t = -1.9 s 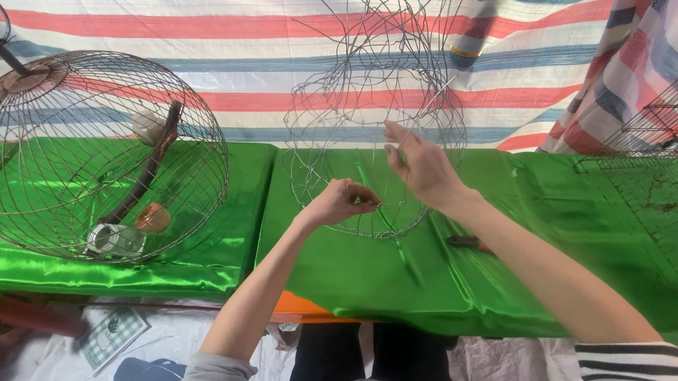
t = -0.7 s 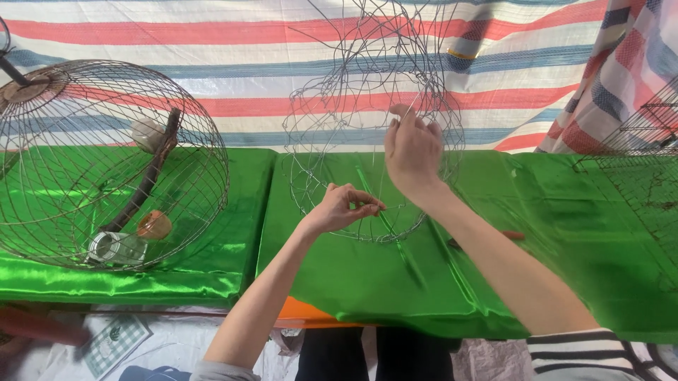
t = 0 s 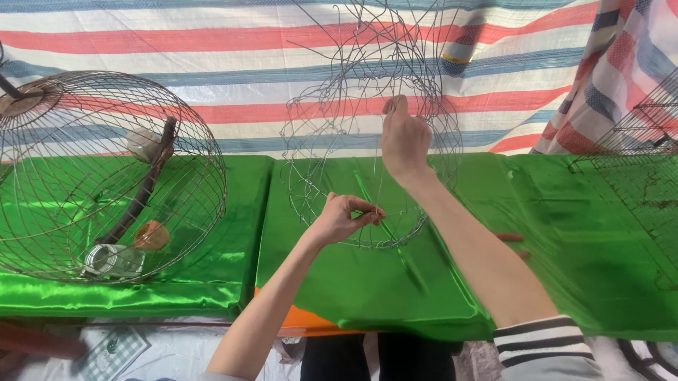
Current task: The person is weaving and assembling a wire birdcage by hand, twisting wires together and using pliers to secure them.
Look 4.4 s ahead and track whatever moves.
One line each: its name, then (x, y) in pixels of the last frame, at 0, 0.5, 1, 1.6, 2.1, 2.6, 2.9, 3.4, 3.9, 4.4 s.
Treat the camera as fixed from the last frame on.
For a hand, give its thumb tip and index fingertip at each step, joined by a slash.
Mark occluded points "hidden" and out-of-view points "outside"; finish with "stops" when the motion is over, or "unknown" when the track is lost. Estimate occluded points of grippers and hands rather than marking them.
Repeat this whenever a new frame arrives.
left hand: (376, 213)/(382, 216) (377, 216)/(381, 217) (382, 216)/(379, 216) (358, 168)/(368, 160) (385, 134)/(386, 130) (381, 135)/(382, 135) (377, 133)/(379, 133) (385, 134)/(384, 131) stops
right hand: (392, 111)/(387, 110) (384, 112)/(381, 125) (384, 112)/(389, 115) (383, 111)/(386, 122) (390, 113)/(388, 123) (392, 110)/(386, 118) (389, 108)/(385, 114) (387, 105)/(387, 123) stops

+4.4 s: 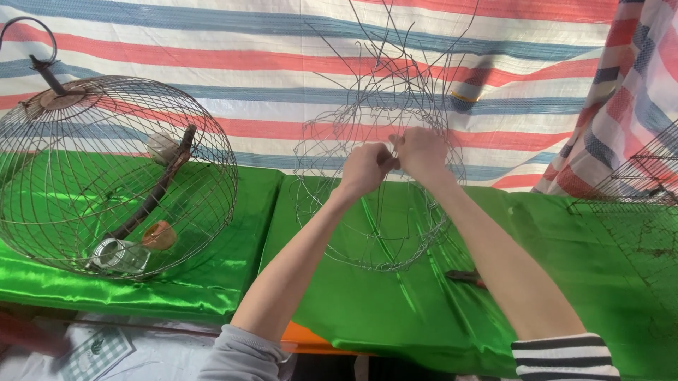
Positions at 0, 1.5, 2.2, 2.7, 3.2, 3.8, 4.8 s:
right hand: (399, 144)/(400, 154) (370, 255)/(382, 236) (372, 251)/(384, 237) (380, 250)/(385, 233) (386, 251)/(388, 226) (395, 281)/(395, 257) (383, 233)/(371, 231)

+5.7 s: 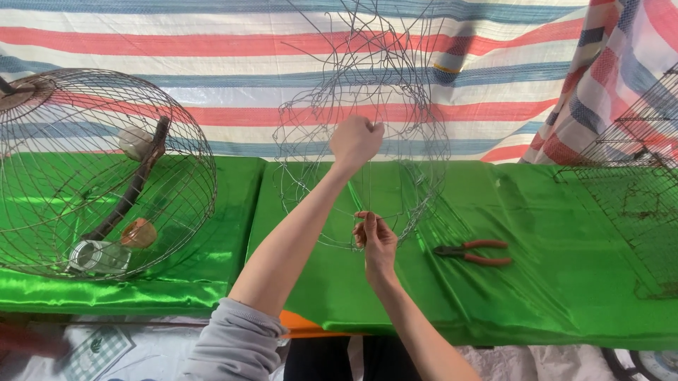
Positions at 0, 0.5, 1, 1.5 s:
right hand: (372, 216)/(358, 216) (375, 215)/(359, 216) (373, 222)/(362, 214) (368, 230)/(365, 216)

